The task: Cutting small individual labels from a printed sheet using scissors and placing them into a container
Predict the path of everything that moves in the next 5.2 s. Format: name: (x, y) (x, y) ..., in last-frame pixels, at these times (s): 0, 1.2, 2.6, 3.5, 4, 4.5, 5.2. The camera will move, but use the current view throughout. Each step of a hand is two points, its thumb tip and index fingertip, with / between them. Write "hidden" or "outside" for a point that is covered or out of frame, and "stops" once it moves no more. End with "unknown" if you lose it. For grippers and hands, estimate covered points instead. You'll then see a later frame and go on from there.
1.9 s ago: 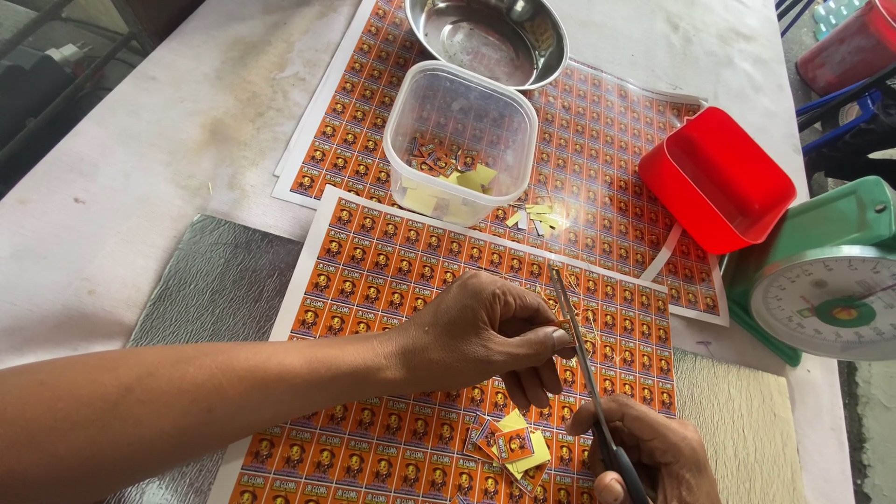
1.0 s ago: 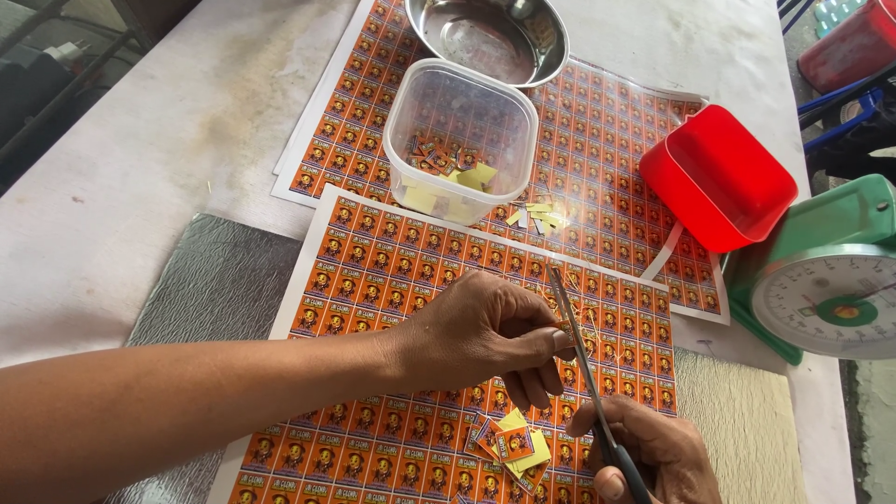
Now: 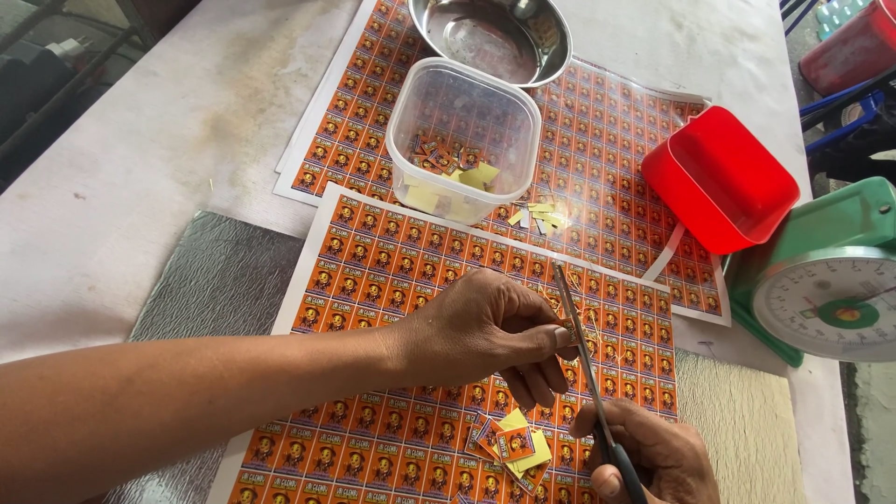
black-handled scissors: (599, 409) (602, 400) (617, 398) (599, 417) stops
small orange label: (566, 328) (555, 324) (551, 329) (564, 354) stops
left hand: (570, 338)/(572, 367) (559, 337)/(580, 310) (558, 346)/(566, 335) (576, 372)/(564, 408) (576, 364)/(562, 399) stops
right hand: (592, 459)/(574, 435) (581, 444)/(571, 427) (604, 438)/(579, 400) (592, 465)/(561, 431) stops

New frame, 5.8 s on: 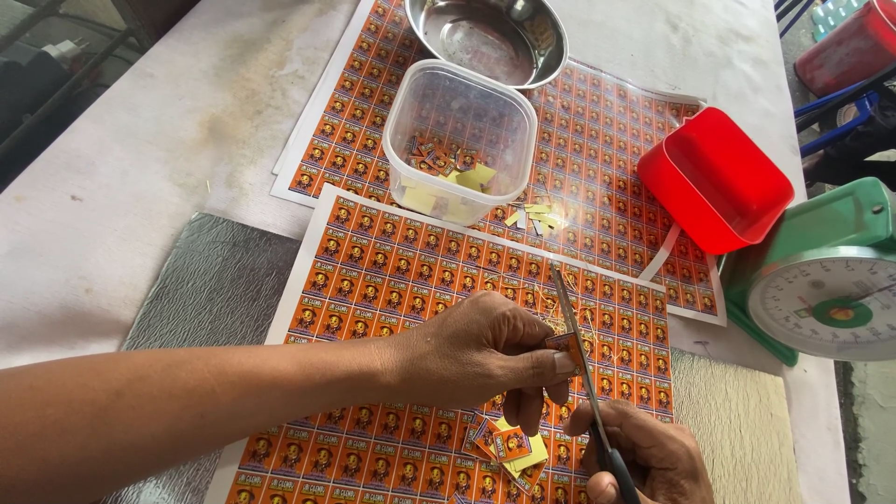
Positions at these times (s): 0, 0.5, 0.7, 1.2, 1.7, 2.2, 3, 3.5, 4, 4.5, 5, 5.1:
black-handled scissors: (596, 414) (596, 415) (606, 397) (601, 399) (601, 399) (624, 387) (613, 392) stops
small orange label: (564, 350) (565, 351) (567, 346) (526, 132) hidden hidden hidden hidden hidden hidden hidden hidden
small orange label with yellow back: hidden hidden hidden hidden hidden hidden hidden (527, 334) (517, 317) (511, 286) (505, 254) (513, 250)
left hand: (572, 369)/(565, 402) (574, 369)/(567, 403) (578, 368)/(580, 388) (516, 128)/(493, 136) (448, 130)/(464, 153) (549, 351)/(510, 362) (512, 501)/(497, 496) (544, 321)/(584, 299) (544, 300)/(536, 295) (552, 457)/(543, 439) (522, 264)/(537, 245) (521, 254)/(533, 254)
right hand: (590, 462)/(568, 438) (585, 466)/(570, 438) (585, 441)/(575, 418) (583, 439)/(573, 416) (582, 441)/(572, 414) (613, 425)/(588, 401) (604, 431)/(579, 406) (605, 431)/(579, 404) (597, 434)/(574, 409) stops

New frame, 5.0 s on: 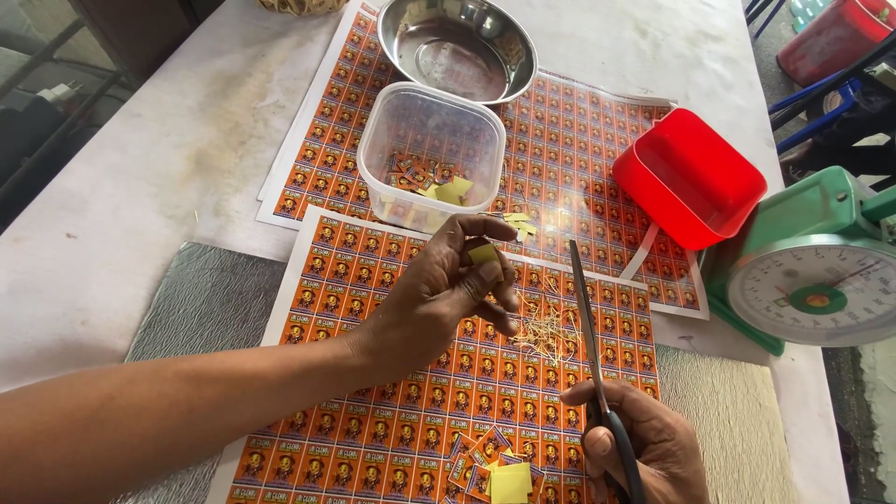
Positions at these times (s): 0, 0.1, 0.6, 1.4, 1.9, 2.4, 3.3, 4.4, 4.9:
black-handled scissors: (598, 385) (599, 385) (558, 424) (592, 398) (587, 401) (586, 403) (574, 403) (594, 392) (595, 392)
small orange label with yellow back: (483, 256) (489, 252) (470, 237) (476, 235) (465, 232) (460, 229) (460, 229) (524, 319) (529, 315)
left hand: (500, 265)/(513, 245) (497, 255)/(510, 255) (458, 212)/(481, 244) (470, 221)/(489, 245) (457, 217)/(477, 235) (447, 211)/(471, 230) (446, 215)/(470, 233) (526, 323)/(558, 312) (533, 328)/(552, 279)
right hand: (587, 423)/(568, 400) (586, 424)/(567, 402) (550, 484)/(542, 460) (574, 441)/(565, 426) (565, 446)/(561, 430) (565, 444)/(561, 432) (556, 448)/(553, 433) (571, 432)/(567, 413) (572, 433)/(567, 413)

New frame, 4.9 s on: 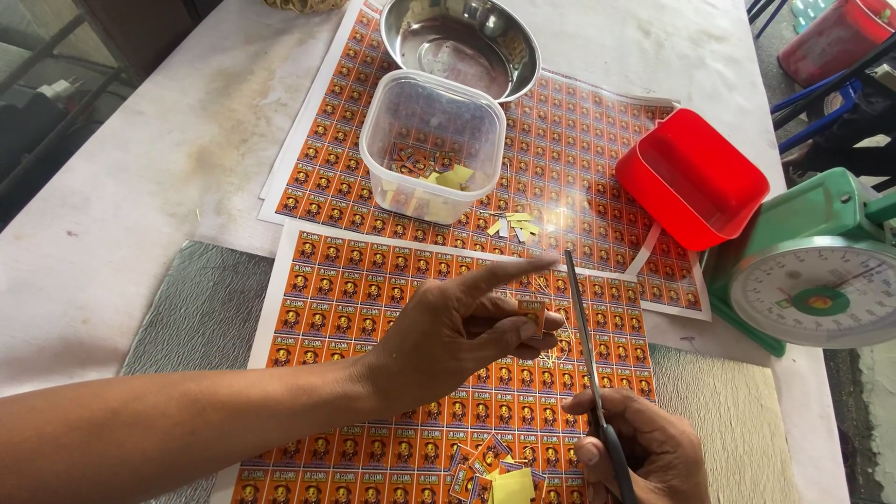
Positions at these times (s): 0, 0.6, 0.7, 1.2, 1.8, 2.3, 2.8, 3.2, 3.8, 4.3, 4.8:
black-handled scissors: (595, 392) (588, 413) (587, 413) (579, 418) stops
small orange label with yellow back: (531, 316) (531, 320) (535, 328) (532, 338) stops
left hand: (534, 329)/(553, 280) (529, 324)/(535, 330) (534, 332)/(529, 347) (538, 348)/(516, 375) (532, 350)/(495, 368) (534, 350)/(505, 373) (538, 353)/(512, 377) (539, 352)/(519, 375) (537, 350)/(511, 376) stops
right hand: (573, 433)/(567, 413) (577, 461)/(554, 421) (574, 465)/(550, 422) (571, 462)/(544, 432) (574, 469)/(545, 435) (573, 468)/(545, 438) (582, 467)/(549, 440) stops

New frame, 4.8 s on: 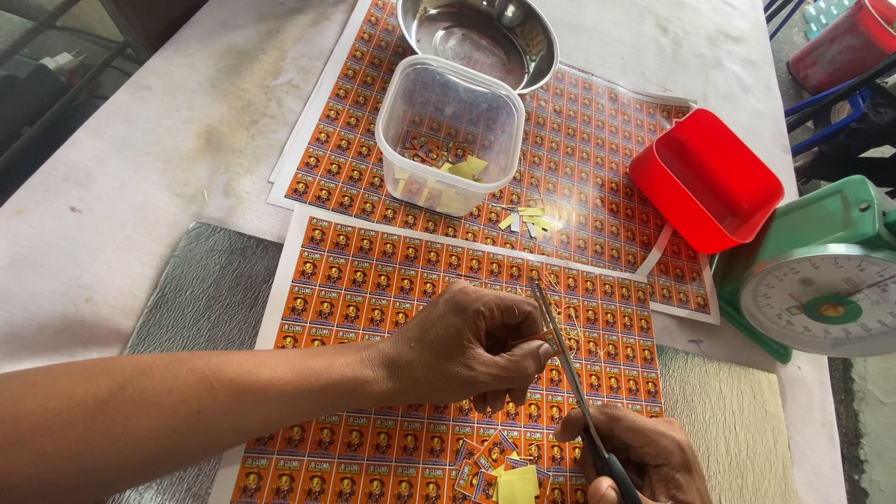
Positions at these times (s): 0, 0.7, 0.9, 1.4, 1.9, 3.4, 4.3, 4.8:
small orange label with yellow back: (539, 339) (539, 338) (539, 338) (538, 338) (540, 339) (541, 317) (545, 311) (545, 309)
left hand: (552, 352)/(524, 376) (553, 352)/(528, 377) (551, 351)/(528, 378) (551, 351)/(528, 376) (552, 352)/(527, 376) (545, 333)/(538, 321) (556, 325)/(556, 356) (555, 327)/(563, 351)
right hand: (589, 468)/(555, 445) (587, 463)/(562, 448) (582, 461)/(563, 450) (585, 464)/(564, 449) (580, 466)/(566, 452) (591, 455)/(564, 428) (589, 455)/(557, 427) (588, 458)/(555, 430)

